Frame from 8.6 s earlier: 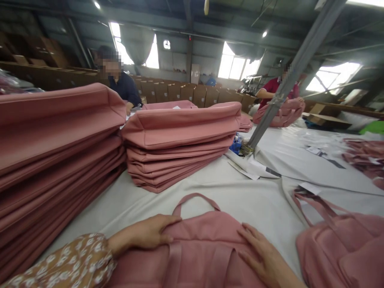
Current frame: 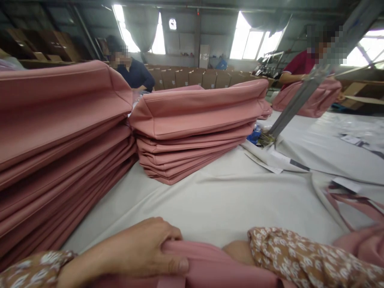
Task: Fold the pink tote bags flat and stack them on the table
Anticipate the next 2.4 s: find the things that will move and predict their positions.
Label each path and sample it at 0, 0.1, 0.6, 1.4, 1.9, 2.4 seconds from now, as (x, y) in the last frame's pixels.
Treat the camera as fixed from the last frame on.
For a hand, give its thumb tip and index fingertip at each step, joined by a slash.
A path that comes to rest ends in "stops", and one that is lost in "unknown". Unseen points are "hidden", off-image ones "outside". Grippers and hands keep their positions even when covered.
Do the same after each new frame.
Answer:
pink tote bag: (207, 270) (207, 262) (212, 265) (201, 256) (201, 257) (206, 254)
left hand: (183, 262)/(172, 260) (188, 239)/(172, 244) (189, 223)/(186, 220) (163, 245)/(157, 229) (168, 231)/(155, 234) (170, 221)/(162, 228)

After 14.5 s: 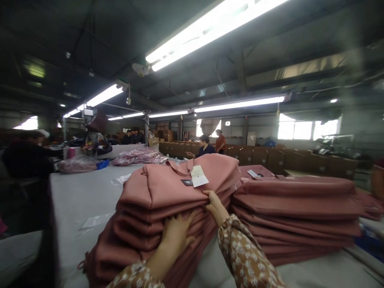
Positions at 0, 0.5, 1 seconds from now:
right hand: (198, 185)/(197, 187) (198, 184)/(197, 187) (199, 186)/(207, 195)

